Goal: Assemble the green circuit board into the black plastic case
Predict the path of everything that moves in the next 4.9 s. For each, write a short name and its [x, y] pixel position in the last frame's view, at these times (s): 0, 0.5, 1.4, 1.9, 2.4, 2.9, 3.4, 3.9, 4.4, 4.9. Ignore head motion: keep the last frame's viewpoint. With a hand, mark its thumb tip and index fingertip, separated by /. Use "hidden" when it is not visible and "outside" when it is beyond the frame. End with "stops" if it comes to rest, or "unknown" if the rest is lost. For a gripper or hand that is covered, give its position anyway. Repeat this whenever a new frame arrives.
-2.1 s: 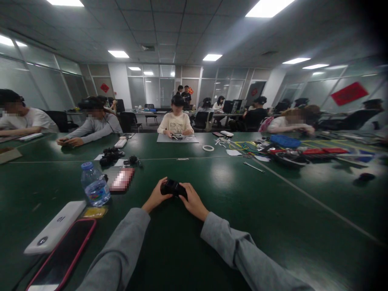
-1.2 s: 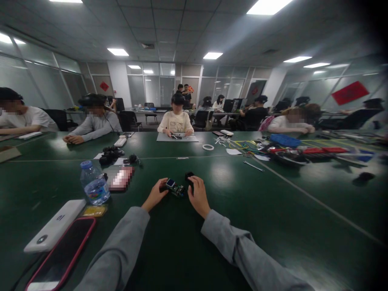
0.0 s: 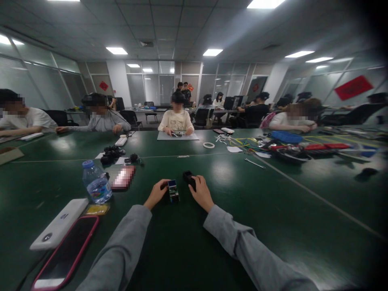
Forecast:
green circuit board: [173, 191] [173, 191] [174, 191] [173, 190] [173, 190] [173, 190] [173, 186] [171, 179] stops
left hand: [169, 186]/[171, 182] [169, 186]/[171, 182] [169, 186]/[171, 182] [168, 186]/[171, 182] [168, 186]/[171, 182] [169, 187]/[172, 182] [169, 183]/[170, 178] [165, 175]/[167, 172] [167, 177]/[168, 173] [164, 177]/[164, 174]
right hand: [192, 185]/[192, 178] [196, 180]/[196, 177] [197, 179]/[196, 181] [191, 182]/[193, 180] [188, 186]/[191, 179] [189, 187]/[191, 179] [189, 187]/[191, 178] [189, 186]/[193, 177] [190, 185]/[194, 175] [194, 181]/[197, 173]

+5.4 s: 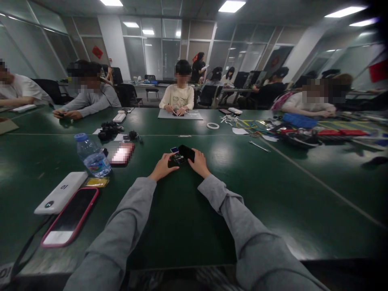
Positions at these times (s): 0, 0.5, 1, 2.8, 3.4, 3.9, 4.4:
black plastic case: [187, 153] [183, 154] [185, 150] hidden [277, 168] stops
left hand: [178, 168]/[176, 153] [178, 164]/[172, 149] [175, 158]/[176, 152] [172, 155]/[170, 152] [163, 149]/[164, 149] stops
right hand: [190, 159]/[193, 149] [182, 163]/[186, 152] [186, 159]/[190, 147] unknown

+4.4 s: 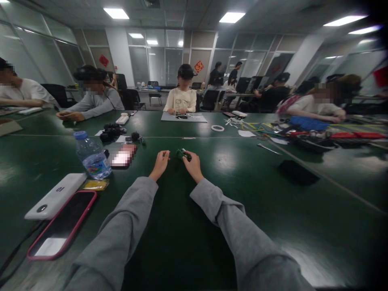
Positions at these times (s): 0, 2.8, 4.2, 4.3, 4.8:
black plastic case: [298, 172] [273, 161] [185, 163] stops
green circuit board: [184, 154] [271, 160] [184, 162] stops
left hand: [168, 152]/[169, 152] [172, 154]/[175, 158] [177, 157]/[176, 164] [176, 156]/[174, 163] [170, 153]/[173, 155]
right hand: [185, 157]/[185, 152] [270, 165]/[283, 160] [182, 169]/[185, 156] [183, 170]/[183, 157] [188, 162]/[193, 154]

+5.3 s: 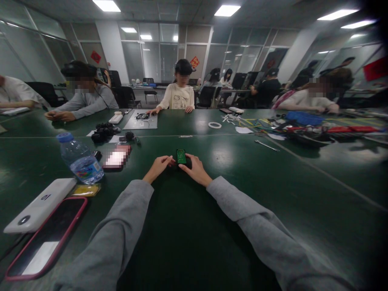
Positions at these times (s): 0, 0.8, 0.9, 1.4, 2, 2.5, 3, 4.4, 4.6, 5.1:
left hand: [173, 156]/[175, 162] [175, 160]/[177, 164] [175, 160]/[176, 162] [172, 158]/[172, 156] [173, 161]/[173, 157] [172, 159]/[170, 156] [171, 160]/[172, 154] [175, 160]/[174, 153] [175, 161]/[174, 153] [176, 160]/[174, 157]
right hand: [181, 166]/[185, 155] [180, 169]/[184, 154] [180, 169]/[184, 154] [185, 170]/[182, 153] [179, 171]/[179, 156] [183, 168]/[180, 157] [184, 167]/[180, 158] [187, 163]/[183, 156] stops

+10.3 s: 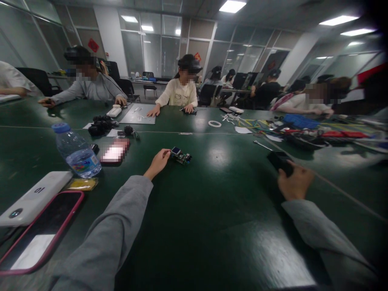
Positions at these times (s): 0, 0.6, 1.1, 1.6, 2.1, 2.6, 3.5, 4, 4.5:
black plastic case: [281, 162] [193, 150] [197, 149] stops
green circuit board: [180, 156] [180, 155] [181, 157] [182, 156] [183, 156] [186, 154] [184, 159] [181, 162] [179, 166]
right hand: [277, 169]/[286, 161] [199, 154]/[199, 145] [187, 161]/[187, 154] [188, 159]/[187, 155] [191, 157]/[188, 154] [189, 159]/[188, 153] [186, 162]/[186, 155] [183, 170]/[181, 157] [189, 161]/[186, 154]

